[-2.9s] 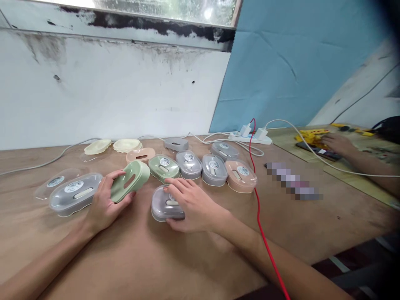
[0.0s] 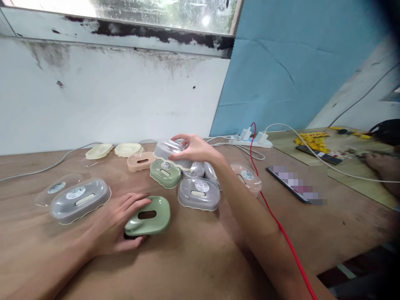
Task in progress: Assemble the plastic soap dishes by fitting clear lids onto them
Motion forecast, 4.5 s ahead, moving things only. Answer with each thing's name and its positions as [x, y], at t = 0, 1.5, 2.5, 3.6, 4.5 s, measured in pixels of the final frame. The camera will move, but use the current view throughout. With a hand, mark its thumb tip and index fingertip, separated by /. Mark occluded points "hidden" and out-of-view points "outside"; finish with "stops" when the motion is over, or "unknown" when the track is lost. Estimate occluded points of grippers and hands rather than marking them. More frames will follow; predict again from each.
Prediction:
blue-gray soap dish with clear lid: [169, 150] [217, 150] [220, 152] stops
gray slotted soap dish body: [178, 148] [178, 148] [167, 140] [166, 180] [176, 159]
left hand: [141, 230]/[152, 203] [142, 223]/[150, 198] [143, 223]/[146, 194] [146, 227]/[141, 181] [145, 232]/[146, 186]
right hand: [170, 157]/[171, 142] [207, 151]/[219, 142] [169, 147]/[175, 135] [170, 197]/[174, 164] [180, 165]/[183, 152]

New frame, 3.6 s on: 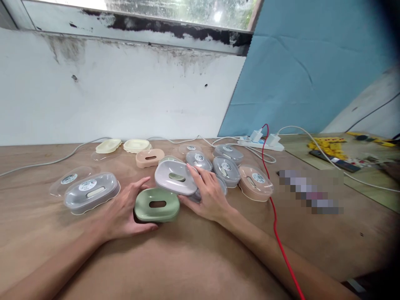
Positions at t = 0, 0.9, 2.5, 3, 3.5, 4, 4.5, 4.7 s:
green slotted soap dish body: [157, 205] [160, 210] [159, 205] [159, 205] [159, 205] [159, 205] [155, 216] [152, 224]
gray slotted soap dish body: [176, 178] [185, 158] [182, 160] stops
clear lid with round sticker: [191, 149] hidden [190, 144] [216, 164] [218, 167] stops
cream soap dish base tray: [108, 146] [108, 146] [108, 146] [110, 141] [112, 137] [151, 183] [143, 183] [143, 183]
left hand: [155, 223]/[151, 177] [154, 228]/[156, 183] [142, 178]/[140, 161] unknown
right hand: [179, 195]/[186, 162] [189, 163]/[192, 150] [189, 150]/[195, 134] [212, 170]/[222, 153] [213, 169]/[224, 155] [159, 239]/[161, 208] [166, 233]/[160, 222] [170, 243]/[163, 229]

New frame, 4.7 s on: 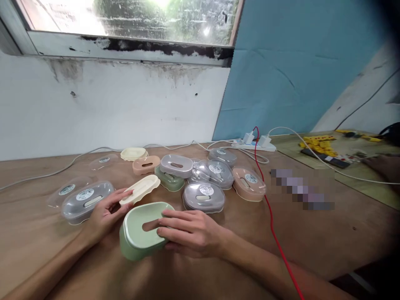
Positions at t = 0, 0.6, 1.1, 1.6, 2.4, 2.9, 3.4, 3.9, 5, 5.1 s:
green slotted soap dish body: [148, 229] [154, 221] [154, 220] [154, 219] [154, 221] [155, 222] [156, 221] [159, 226] stops
clear lid with round sticker: [211, 171] [211, 171] [211, 171] [211, 171] [211, 171] [210, 170] [208, 173] [162, 219] [160, 221] [158, 221]
cream soap dish base tray: [139, 190] [152, 241] [151, 240] [151, 238] [152, 238] [154, 239] [155, 239] hidden hidden hidden
left hand: [131, 204]/[135, 193] [137, 245]/[144, 196] [138, 241]/[146, 201] [138, 238]/[147, 207] [137, 240]/[147, 217] [138, 240]/[147, 217] [139, 240]/[147, 217] [146, 248]/[145, 201] [144, 244]/[149, 206] [142, 245]/[147, 206]
right hand: [165, 247]/[159, 233] [163, 238]/[160, 229] [164, 235]/[159, 228] [163, 233]/[157, 225] [163, 247]/[160, 218] [204, 175]/[213, 159] [202, 177]/[211, 161] [155, 249]/[156, 215] [164, 253]/[154, 214] [165, 252]/[155, 212]

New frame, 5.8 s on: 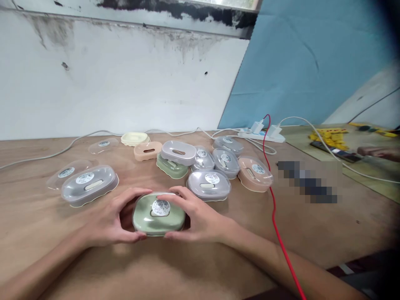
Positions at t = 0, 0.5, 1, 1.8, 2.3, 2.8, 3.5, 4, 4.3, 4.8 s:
green slotted soap dish body: [159, 214] [153, 197] [155, 197] [156, 196] stops
gray slotted soap dish body: [179, 152] [179, 152] [179, 152] [179, 152] [179, 152] [179, 152] [174, 151] [173, 153] [166, 160] [161, 160]
clear lid with round sticker: [160, 208] [154, 192] [156, 192] [157, 190] stops
left hand: [143, 232]/[151, 192] [142, 213]/[144, 180] [144, 211]/[142, 178] [146, 210]/[145, 181] [147, 209]/[146, 182] [146, 210]/[146, 182] [145, 209]/[147, 181] [139, 189]/[138, 163] [147, 152]/[145, 149] [147, 162]/[135, 161]
right hand: [166, 241]/[157, 198] [172, 214]/[168, 189] [182, 201]/[183, 201] unknown

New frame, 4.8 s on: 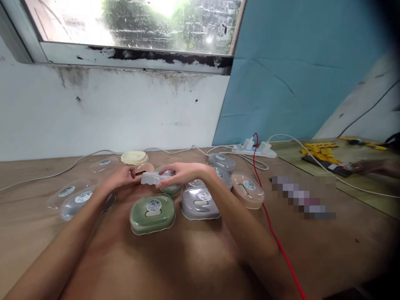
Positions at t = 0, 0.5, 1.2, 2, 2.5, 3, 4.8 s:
green slotted soap dish body: [152, 214] [152, 214] [152, 214] [152, 214] [149, 214] [192, 143] hidden
gray slotted soap dish body: [156, 178] [168, 175] [171, 170] [165, 171] [160, 170] stops
clear lid with round sticker: [153, 208] [153, 208] [153, 208] [153, 208] [150, 208] [194, 140] hidden
pink slotted soap dish body: [141, 172] [134, 160] [146, 169] hidden hidden [125, 182] [154, 211]
left hand: [144, 180]/[133, 179] [137, 171]/[126, 165] [141, 181]/[148, 156] unknown
right hand: [157, 189]/[159, 175] [174, 187]/[169, 166] [167, 186]/[171, 170] [158, 189]/[159, 158] [150, 239]/[142, 204] [192, 156]/[195, 130] [164, 172]/[168, 159]

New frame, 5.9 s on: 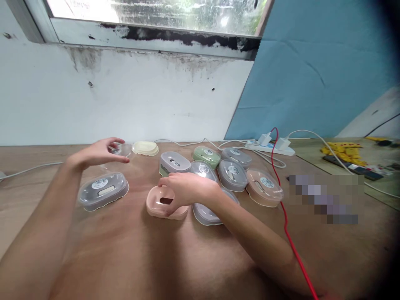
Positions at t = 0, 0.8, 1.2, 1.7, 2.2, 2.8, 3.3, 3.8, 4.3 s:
pink slotted soap dish body: [166, 203] [193, 176] [200, 169] [201, 167] [204, 157] [166, 193] [160, 200] [162, 202] [164, 207]
clear lid with round sticker: [119, 151] [145, 196] [146, 180] [138, 176] stops
cream soap dish base tray: [146, 148] [146, 148] [146, 148] [151, 148] [158, 169] [165, 211] [160, 215] [160, 215] [163, 221]
left hand: [130, 159]/[123, 144] [148, 207]/[158, 183] [147, 193]/[154, 175] [153, 150]/[151, 146] [160, 180]/[164, 180] [143, 206]/[138, 207] [146, 190]/[145, 187] [149, 194]/[150, 193] [137, 186]/[137, 171]
right hand: [164, 219]/[163, 195] [206, 196]/[194, 164] [215, 189]/[207, 168] [220, 187]/[214, 166] [211, 173]/[217, 163] [173, 212]/[178, 194] [165, 219]/[165, 204] [170, 220]/[162, 197] [168, 224]/[165, 200]

